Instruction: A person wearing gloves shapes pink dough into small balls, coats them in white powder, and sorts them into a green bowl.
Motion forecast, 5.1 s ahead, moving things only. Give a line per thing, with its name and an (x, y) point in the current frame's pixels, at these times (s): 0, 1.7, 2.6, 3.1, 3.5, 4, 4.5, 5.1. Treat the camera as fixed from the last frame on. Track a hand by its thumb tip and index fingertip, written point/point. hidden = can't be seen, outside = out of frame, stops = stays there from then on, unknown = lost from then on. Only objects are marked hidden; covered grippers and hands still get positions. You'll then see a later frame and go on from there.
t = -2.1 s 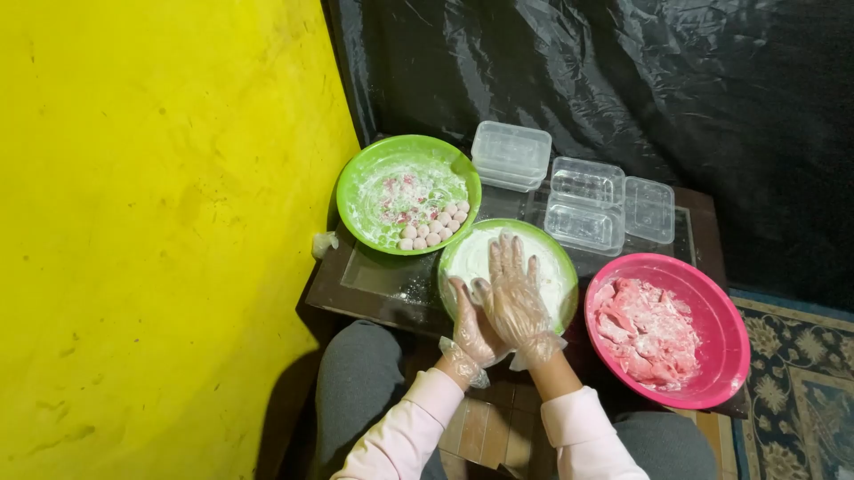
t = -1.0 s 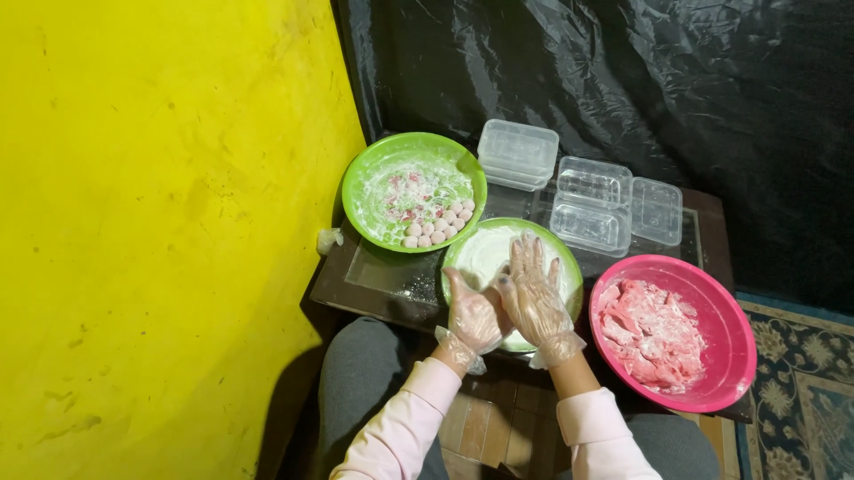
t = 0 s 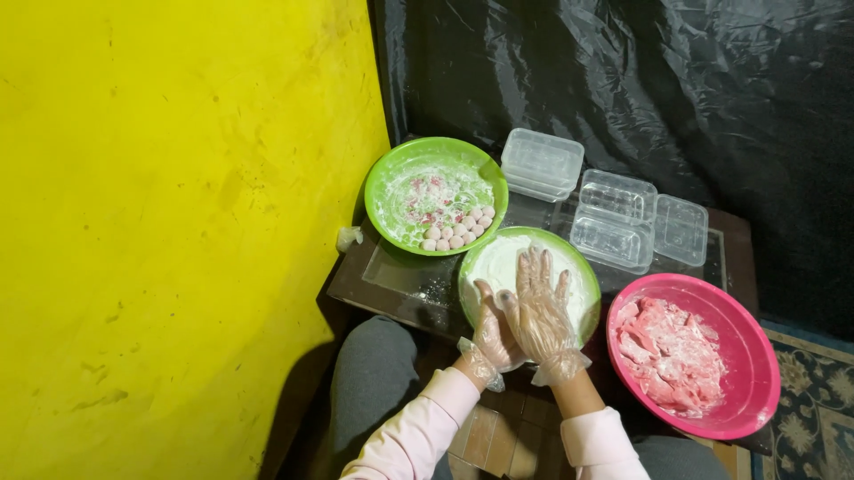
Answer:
left hand: (467, 280)/(543, 284) (521, 307)/(494, 252) (520, 302)/(533, 270) (450, 305)/(487, 272) (512, 305)/(531, 273) (447, 294)/(498, 279) (458, 284)/(504, 264) (483, 296)/(508, 270)
right hand: (500, 293)/(522, 259) (478, 290)/(497, 257) (477, 296)/(497, 258) (465, 323)/(485, 286) (479, 291)/(499, 257) (470, 324)/(492, 285) (475, 290)/(496, 257) (482, 293)/(509, 259)

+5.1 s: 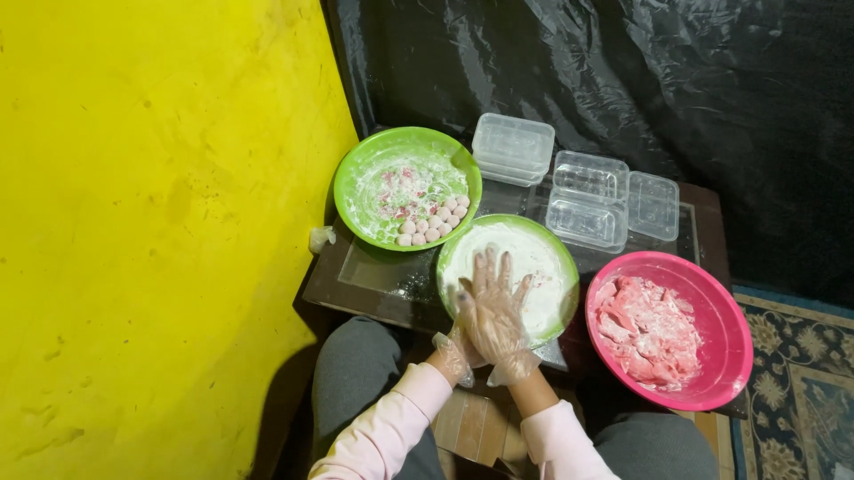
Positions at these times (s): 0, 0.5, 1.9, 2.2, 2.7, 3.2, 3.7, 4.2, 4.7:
left hand: (456, 292)/(481, 263) (505, 289)/(498, 300) (484, 287)/(483, 278) (488, 299)/(491, 284) (487, 297)/(490, 286) (482, 294)/(481, 291) (476, 285)/(473, 280) (492, 280)/(489, 284) (505, 282)/(496, 284)
right hand: (452, 291)/(479, 253) (531, 277)/(539, 267) (474, 318)/(473, 293) (495, 303)/(501, 296) (498, 306)/(522, 299) (501, 294)/(501, 289) (476, 306)/(479, 287) (489, 287)/(488, 274) (493, 274)/(492, 271)

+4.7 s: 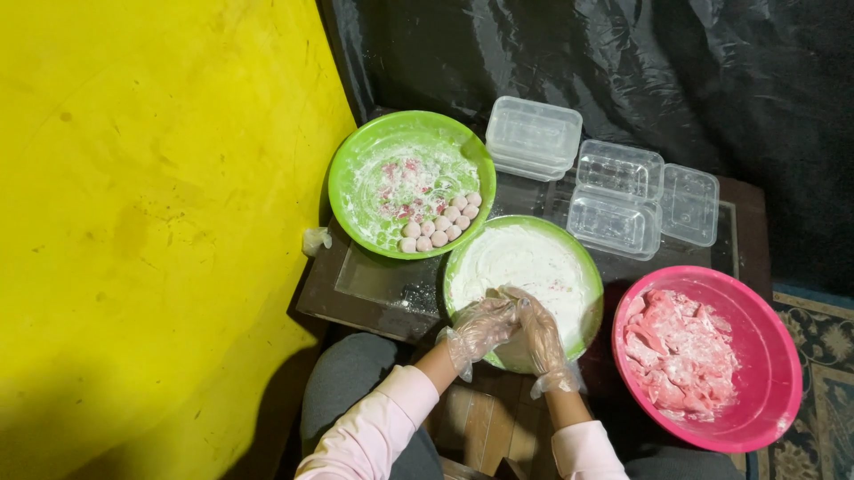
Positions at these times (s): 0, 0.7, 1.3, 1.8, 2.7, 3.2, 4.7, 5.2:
powder-coated pink dough ball: (508, 309) (509, 310) (513, 309) (510, 312) (555, 268) (579, 243) hidden (578, 228)
left hand: (520, 304)/(509, 303) (499, 295)/(504, 305) (506, 292)/(512, 307) (505, 300)/(510, 306) (510, 295)/(521, 303) (511, 301)/(506, 306) (511, 300)/(508, 303) (518, 299)/(511, 302)
right hand: (508, 300)/(505, 291) (508, 326)/(507, 300) (502, 316)/(504, 305) (507, 321)/(506, 289) (516, 310)/(505, 294) (573, 244)/(570, 230) (583, 234)/(593, 219) (665, 324)/(673, 316)

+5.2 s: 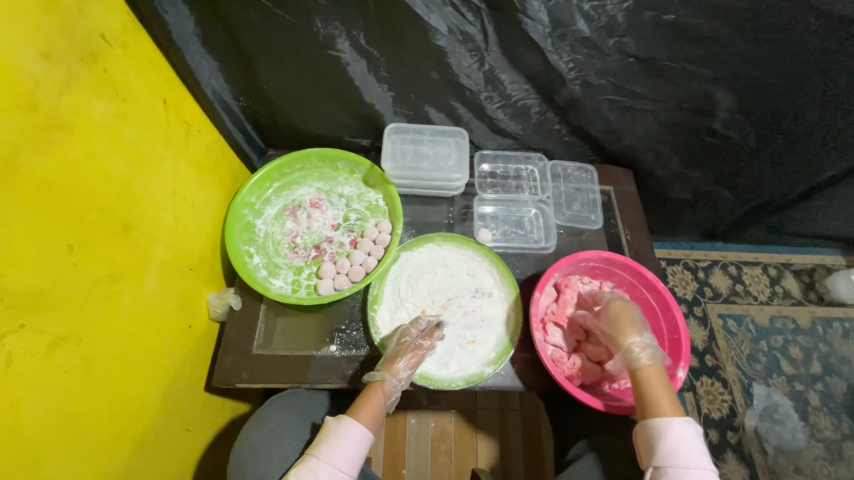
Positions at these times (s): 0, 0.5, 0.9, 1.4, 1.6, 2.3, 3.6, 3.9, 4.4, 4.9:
left hand: (441, 323)/(436, 326) (474, 344)/(458, 331) (553, 349)/(552, 339) (589, 314)/(599, 344) (584, 309)/(598, 327) (580, 291)/(595, 312) (573, 289)/(586, 307) (577, 300)/(583, 312) (586, 308)/(592, 311) (583, 309)/(577, 316)
right hand: (578, 314)/(584, 304) (550, 332)/(562, 319) (553, 334)/(562, 329) (608, 331)/(598, 322) (598, 332)/(589, 328) (589, 328)/(593, 324) (584, 344)/(587, 313) (582, 329)/(589, 315) (582, 328)/(590, 318) (592, 330)/(593, 328)

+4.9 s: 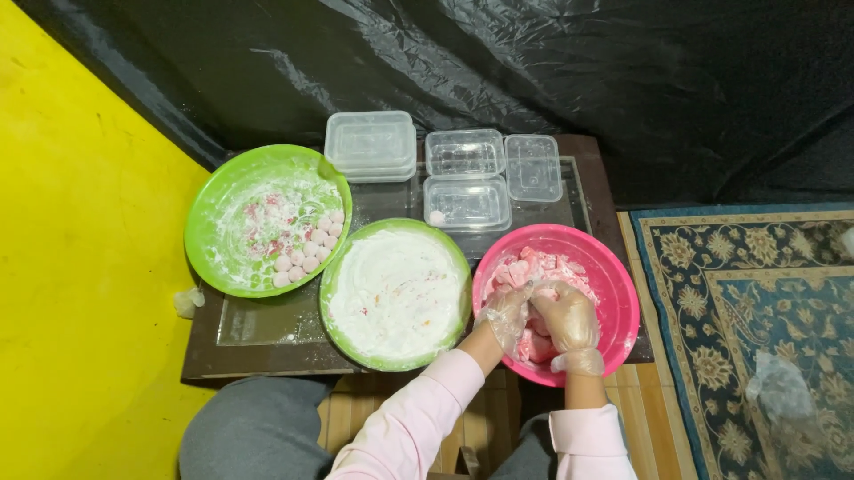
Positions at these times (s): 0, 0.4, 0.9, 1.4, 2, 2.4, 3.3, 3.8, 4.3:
small piece of pink dough: hidden hidden (540, 279) (524, 280) (526, 291) (501, 297) (438, 313) (429, 335) (406, 357)
left hand: (533, 282)/(529, 289) (529, 293)/(524, 301) (525, 277)/(534, 286) (531, 295)/(528, 278) (523, 295)/(527, 291) (491, 285)/(494, 286) (450, 323)/(444, 329) (425, 351)/(428, 348) (409, 373)/(408, 365)
right hand: (531, 300)/(535, 298) (551, 290)/(558, 285) (553, 289)/(555, 272) (544, 301)/(546, 271) (534, 295)/(528, 289) (533, 286)/(533, 282) (493, 298)/(493, 280) (409, 352)/(429, 319) (403, 346)/(405, 334)

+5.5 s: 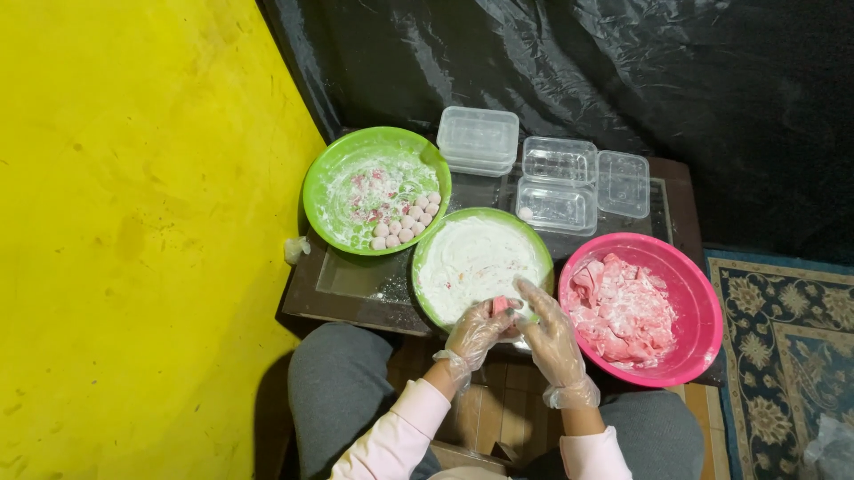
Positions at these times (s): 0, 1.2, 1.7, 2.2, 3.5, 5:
small piece of pink dough: (500, 307) (507, 316) (523, 311) (523, 322) (514, 321) (510, 320)
left hand: (517, 312)/(517, 307) (510, 316)/(518, 316) (510, 329)/(515, 319) (511, 334)/(531, 329) (508, 325)/(513, 326) (511, 327)/(514, 318)
right hand: (516, 319)/(513, 305) (496, 327)/(501, 301) (515, 312)/(517, 294) (543, 291)/(532, 292) (531, 293)/(529, 291) (520, 297)/(518, 295)

